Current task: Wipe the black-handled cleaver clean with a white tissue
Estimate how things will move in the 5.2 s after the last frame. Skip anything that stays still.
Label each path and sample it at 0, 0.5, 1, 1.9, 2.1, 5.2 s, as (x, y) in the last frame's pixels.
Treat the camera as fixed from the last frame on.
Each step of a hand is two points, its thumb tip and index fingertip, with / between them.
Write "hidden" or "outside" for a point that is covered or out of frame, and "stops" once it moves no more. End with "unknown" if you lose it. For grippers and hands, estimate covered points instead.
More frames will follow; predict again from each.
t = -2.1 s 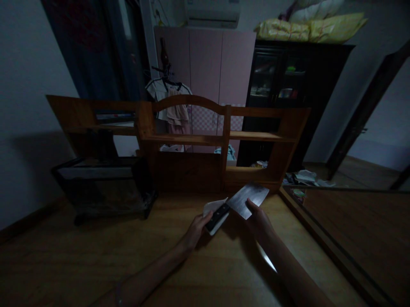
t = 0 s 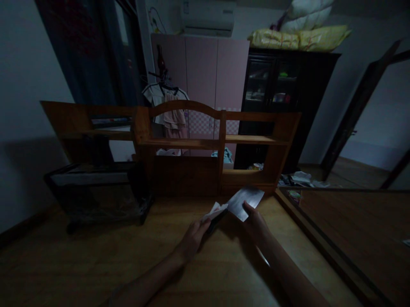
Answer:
white tissue: (215, 211) (216, 213) (221, 219) (225, 223) (225, 224) (220, 227)
left hand: (210, 220)/(216, 217) (212, 219)/(219, 214) (216, 230)/(223, 213) (216, 234)/(227, 215) (215, 233)/(225, 214) (211, 236)/(222, 218)
right hand: (242, 202)/(239, 200) (243, 203)/(239, 201) (236, 205)/(231, 203) (232, 206)/(227, 206) (232, 206)/(226, 206) (236, 206)/(232, 205)

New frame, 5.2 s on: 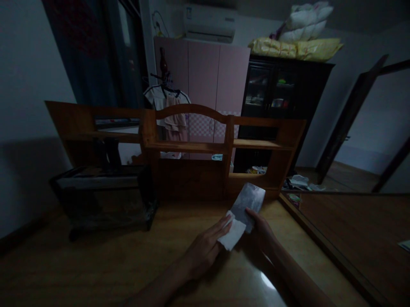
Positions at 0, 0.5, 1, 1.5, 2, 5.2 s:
white tissue: (233, 232) (228, 235) (209, 210) (233, 238) (227, 228) (222, 217)
left hand: (224, 242)/(234, 223) (220, 245)/(233, 233) (205, 222)/(212, 220) (222, 246)/(237, 229) (218, 240)/(228, 220) (219, 234)/(223, 211)
right hand: (245, 210)/(240, 209) (255, 207)/(246, 206) unknown

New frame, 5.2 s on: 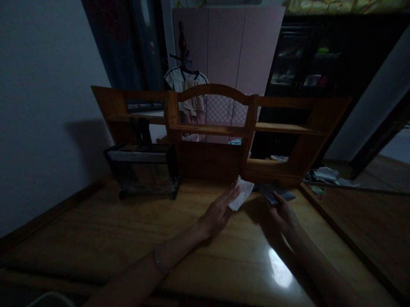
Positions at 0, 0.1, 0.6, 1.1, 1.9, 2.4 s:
black-handled cleaver: (270, 193) (269, 194) (265, 193) (261, 191) (263, 195) (270, 195)
white tissue: (241, 194) (241, 195) (242, 200) (251, 211) (246, 207) (240, 203)
left hand: (238, 207)/(242, 189) (239, 208)/(242, 188) (236, 208)/(246, 196) (243, 222)/(257, 207) (241, 225)/(257, 217) (236, 210)/(245, 207)
right hand: (272, 193)/(271, 187) (270, 194)/(270, 188) (265, 194)/(263, 192) (258, 195)/(255, 194) (268, 193)/(264, 191) (273, 194)/(273, 191)

